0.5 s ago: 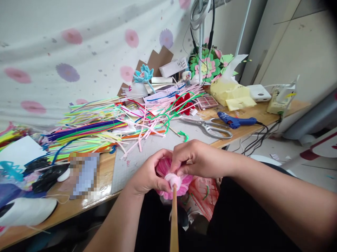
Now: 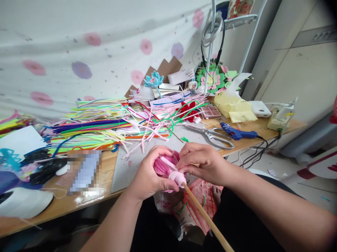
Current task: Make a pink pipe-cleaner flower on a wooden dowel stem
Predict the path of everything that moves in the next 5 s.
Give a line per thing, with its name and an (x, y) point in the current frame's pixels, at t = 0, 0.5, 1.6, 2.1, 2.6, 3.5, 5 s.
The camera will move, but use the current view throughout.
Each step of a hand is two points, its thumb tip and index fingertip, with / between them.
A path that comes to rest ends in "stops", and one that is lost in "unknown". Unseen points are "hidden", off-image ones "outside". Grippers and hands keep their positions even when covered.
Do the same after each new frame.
pink pipe-cleaner flower on wooden dowel: (173, 175) (170, 170) (185, 187) (170, 162) (168, 161) (167, 164) (170, 171)
left hand: (181, 189)/(173, 156) (173, 179)/(168, 150) (182, 175)/(185, 169) (166, 158)/(159, 150) (162, 166)/(159, 149) (159, 166)/(158, 154) (164, 162)/(164, 157)
right hand: (180, 171)/(178, 173) (174, 182)/(172, 171) (189, 186)/(175, 164) (201, 160)/(172, 137) (177, 180)/(170, 145) (175, 175)/(170, 148) (172, 173)/(167, 164)

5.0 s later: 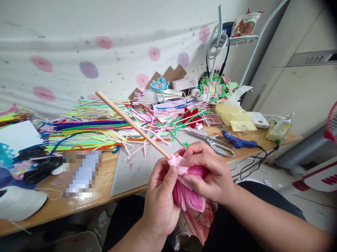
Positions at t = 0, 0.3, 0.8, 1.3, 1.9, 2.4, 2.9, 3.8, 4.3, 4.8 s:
pink pipe-cleaner flower on wooden dowel: (182, 175) (178, 173) (178, 169) (177, 163) (172, 161) (173, 158) (174, 155) (176, 163) (172, 162) (169, 162)
left hand: (175, 166)/(175, 161) (170, 161)/(169, 158) (171, 158)/(170, 153) (175, 161)/(169, 151) (171, 164)/(169, 153) (170, 168)/(168, 157) (180, 168)/(172, 147) (185, 177)/(156, 140) (182, 177)/(153, 141) (180, 175)/(156, 144)
right hand: (185, 178)/(181, 168) (187, 186)/(175, 163) (183, 159)/(185, 164) (186, 159)/(182, 159) (177, 168)/(173, 157) (173, 182)/(176, 156) (185, 167)/(184, 155) (193, 166)/(193, 167) (201, 168)/(188, 176) (183, 183)/(181, 180)

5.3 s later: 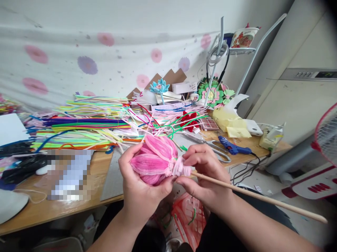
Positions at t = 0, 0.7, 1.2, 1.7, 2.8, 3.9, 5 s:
pink pipe-cleaner flower on wooden dowel: (162, 162) (157, 161) (156, 159) (154, 151) (151, 147) (154, 149) (150, 147)
blue hot glue gun: (233, 148) (233, 148) (233, 148) (224, 140) (221, 185) (211, 178) (212, 188)
left hand: (172, 172)/(141, 145) (172, 167)/(136, 147) (168, 167)/(137, 147) (160, 157)/(140, 143) (160, 152)/(137, 136) (168, 153)/(139, 137) (161, 153)/(134, 138)
right hand: (177, 180)/(185, 168) (177, 165)/(180, 161) (171, 163)/(174, 160) (222, 146)/(217, 144) (200, 190)/(198, 177) (199, 183)/(206, 189) (206, 195)/(201, 181)

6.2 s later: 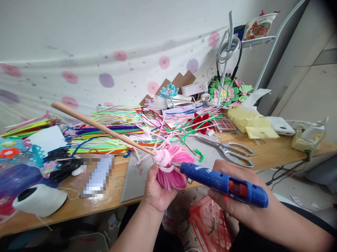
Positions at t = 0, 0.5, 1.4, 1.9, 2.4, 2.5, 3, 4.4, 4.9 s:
pink pipe-cleaner flower on wooden dowel: (167, 164) (168, 163) (173, 159) (179, 167) (180, 168) (182, 168) (183, 169) (193, 174) (200, 184)
blue hot glue gun: (223, 183) (223, 178) (245, 144) (255, 148) stops
left hand: (159, 162)/(165, 161) (160, 162)/(169, 152) (168, 155)/(167, 149) (178, 161)/(176, 154) (178, 158)/(178, 155) (180, 159)/(178, 156) (181, 159)/(181, 156) (184, 164)/(189, 156) (187, 177)/(200, 163)
right hand: (209, 188)/(220, 193) (210, 186)/(223, 193) (246, 142)/(240, 137) (186, 173)/(182, 162) (187, 170)/(183, 166) (189, 166)/(187, 167) (190, 170)/(185, 163) (205, 163)/(201, 166) (204, 176)/(207, 177)

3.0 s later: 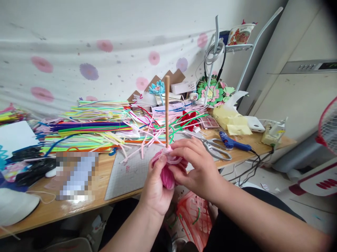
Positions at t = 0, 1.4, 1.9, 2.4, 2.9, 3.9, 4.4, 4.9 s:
pink pipe-cleaner flower on wooden dowel: (168, 162) (177, 166) (182, 175) (182, 170) (183, 171) (187, 176) (193, 183) (192, 181)
left hand: (167, 154)/(167, 151) (169, 157)/(174, 150) (171, 168)/(184, 156) (172, 161)/(182, 158) (174, 162)/(183, 160) (179, 162)/(180, 157) (188, 167)/(190, 160) (189, 168)/(188, 155)
right hand: (174, 163)/(170, 156) (187, 156)/(184, 158) (186, 168)/(189, 168) (192, 185)/(184, 161) (193, 173)/(184, 159) (191, 170)/(185, 160) (196, 172)/(189, 169) (194, 169)/(189, 170)

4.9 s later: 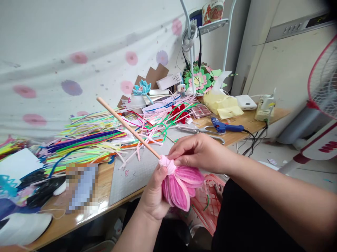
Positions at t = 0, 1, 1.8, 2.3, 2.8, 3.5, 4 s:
pink pipe-cleaner flower on wooden dowel: (175, 175) (163, 173) (128, 172) (132, 164) (143, 156) (149, 159) (152, 162)
thin wooden skewer: hidden hidden (170, 140) (175, 133) (157, 115) (149, 109) (143, 125)
green pipe cleaner: (166, 126) (166, 126) (166, 126) (166, 126) (166, 110) (175, 128) (175, 128)
left hand: (169, 164)/(173, 150) (152, 163)/(162, 160) (122, 166)/(126, 160) (125, 158)/(131, 155) (137, 149)/(143, 149) (148, 152)/(149, 150) (149, 155)/(155, 150)
right hand: (174, 164)/(170, 165) (180, 147)/(173, 157) (180, 141)/(177, 143) (178, 139)/(178, 137) (151, 143)/(153, 140) (145, 149)/(148, 149) (142, 149)/(151, 148)

